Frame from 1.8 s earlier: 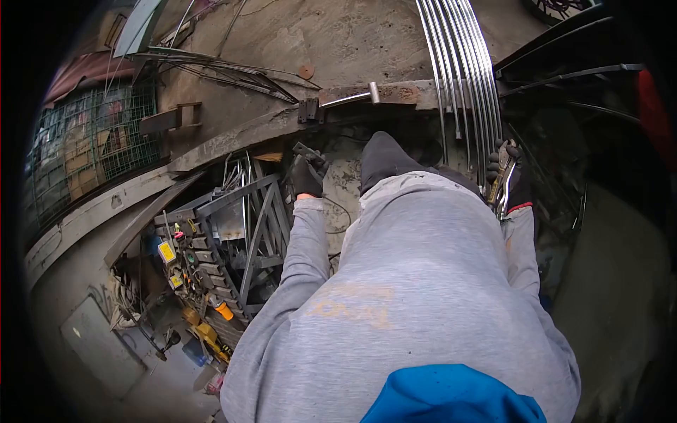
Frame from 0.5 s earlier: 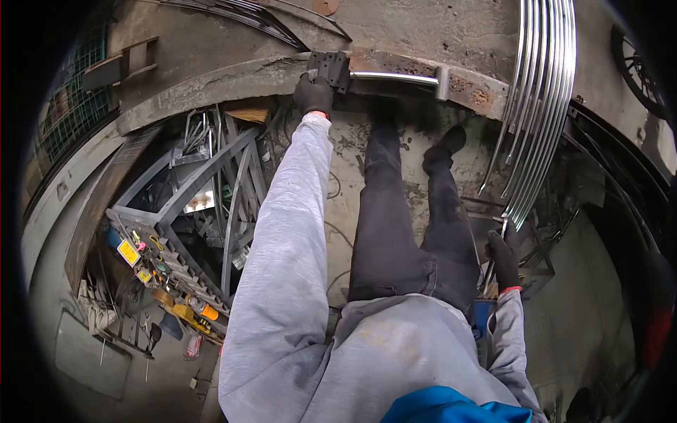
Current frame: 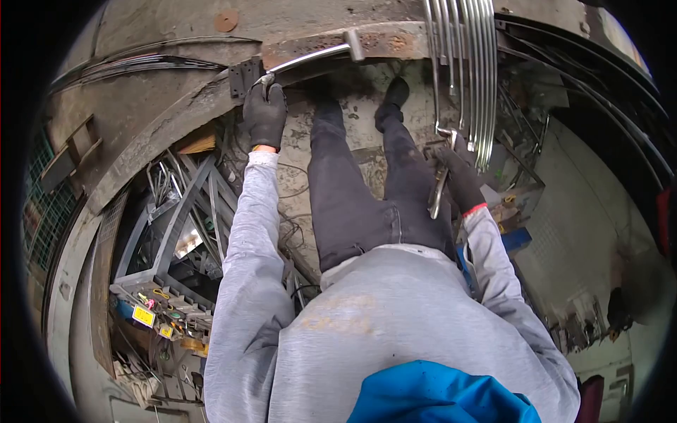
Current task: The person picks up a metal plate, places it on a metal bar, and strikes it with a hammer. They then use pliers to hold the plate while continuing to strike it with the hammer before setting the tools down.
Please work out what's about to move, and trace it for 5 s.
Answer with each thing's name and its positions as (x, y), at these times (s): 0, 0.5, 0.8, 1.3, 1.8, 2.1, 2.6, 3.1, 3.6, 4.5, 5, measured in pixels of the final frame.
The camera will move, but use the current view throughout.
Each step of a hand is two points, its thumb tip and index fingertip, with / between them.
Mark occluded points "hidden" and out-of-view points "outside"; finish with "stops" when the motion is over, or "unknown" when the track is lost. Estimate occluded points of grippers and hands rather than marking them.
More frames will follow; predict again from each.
locking pliers: (440, 180) (509, 228) (605, 287) (605, 311) (622, 270) (605, 266) (603, 260) (590, 273) (582, 288) (588, 294) (542, 281)
small metal plate: (267, 80) (510, 140) hidden (625, 201) hidden hidden hidden hidden hidden hidden hidden
left hand: (276, 86)/(269, 77) (507, 161)/(509, 149) (667, 196)/(652, 176) (627, 223)/(622, 186) (554, 223)/(544, 186) (540, 204)/(537, 167) (555, 210)/(551, 174) (541, 213)/(535, 177) (538, 216)/(528, 185) (544, 226)/(523, 189) (490, 256)/(474, 227)
right hand: (442, 149)/(438, 135) (489, 226)/(501, 158) (511, 248)/(507, 215) (590, 207)/(595, 167) (649, 246)/(650, 208) (639, 214)/(640, 199) (646, 190)/(651, 180) (638, 183)/(640, 171) (643, 199)/(644, 194) (634, 184)/(638, 177) (644, 273)/(654, 267)

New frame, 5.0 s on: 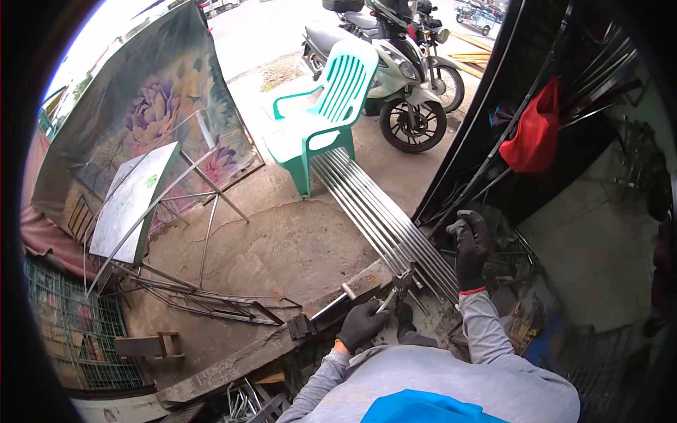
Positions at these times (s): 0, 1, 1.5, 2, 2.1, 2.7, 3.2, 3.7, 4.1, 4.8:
locking pliers: (395, 294) (477, 250) (537, 274) (519, 327) (518, 333) (533, 312) hidden hidden hidden hidden
left hand: (390, 311)/(386, 310) (471, 273)/(465, 265) (495, 282)/(488, 273) (408, 301)/(398, 302) (394, 312)/(387, 317) (398, 334)/(392, 327) (365, 363)/(362, 354) (314, 400)/(317, 399) (350, 422)/(343, 418) outside
right hand: (460, 228)/(458, 219) (460, 268)/(453, 268) (490, 281)/(486, 278) (506, 339)/(512, 335) (513, 342)/(512, 345) (465, 310)/(461, 298) (362, 353)/(352, 347) (322, 394)/(321, 395) (345, 417)/(349, 416) (304, 408)/(307, 409)

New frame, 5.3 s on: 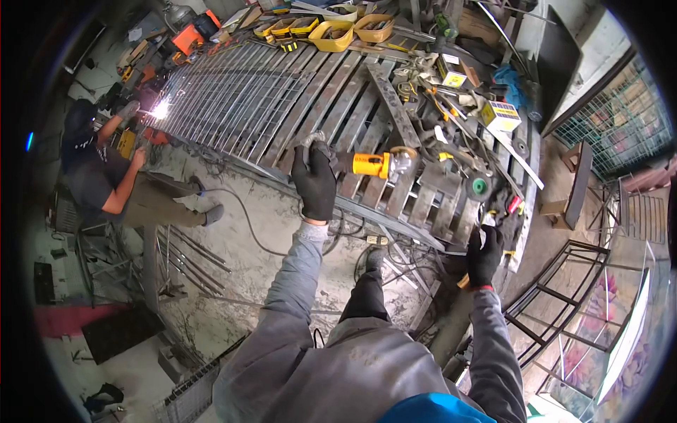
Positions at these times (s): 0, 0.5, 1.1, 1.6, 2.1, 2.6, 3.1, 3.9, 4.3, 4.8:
steel hammer: (455, 382) (455, 382) (455, 382) (455, 382) (455, 382) (455, 382) (451, 390) outside outside outside
small metal plate: (315, 140) (328, 60) hidden hidden hidden hidden hidden hidden hidden hidden
left hand: (314, 146)/(321, 145) (321, 49)/(327, 56) (418, 188)/(428, 204) (397, 208)/(402, 205) (403, 324)/(396, 322) (455, 370)/(459, 361) (456, 387)/(461, 384) outside outside (420, 408)/(422, 402)
right hand: (476, 235)/(484, 230) (459, 213)/(472, 209) (458, 210)/(471, 204) (463, 270)/(480, 261) (349, 421)/(348, 419) (368, 413)/(368, 410) (295, 403)/(300, 404) outside outside (271, 418)/(266, 414)

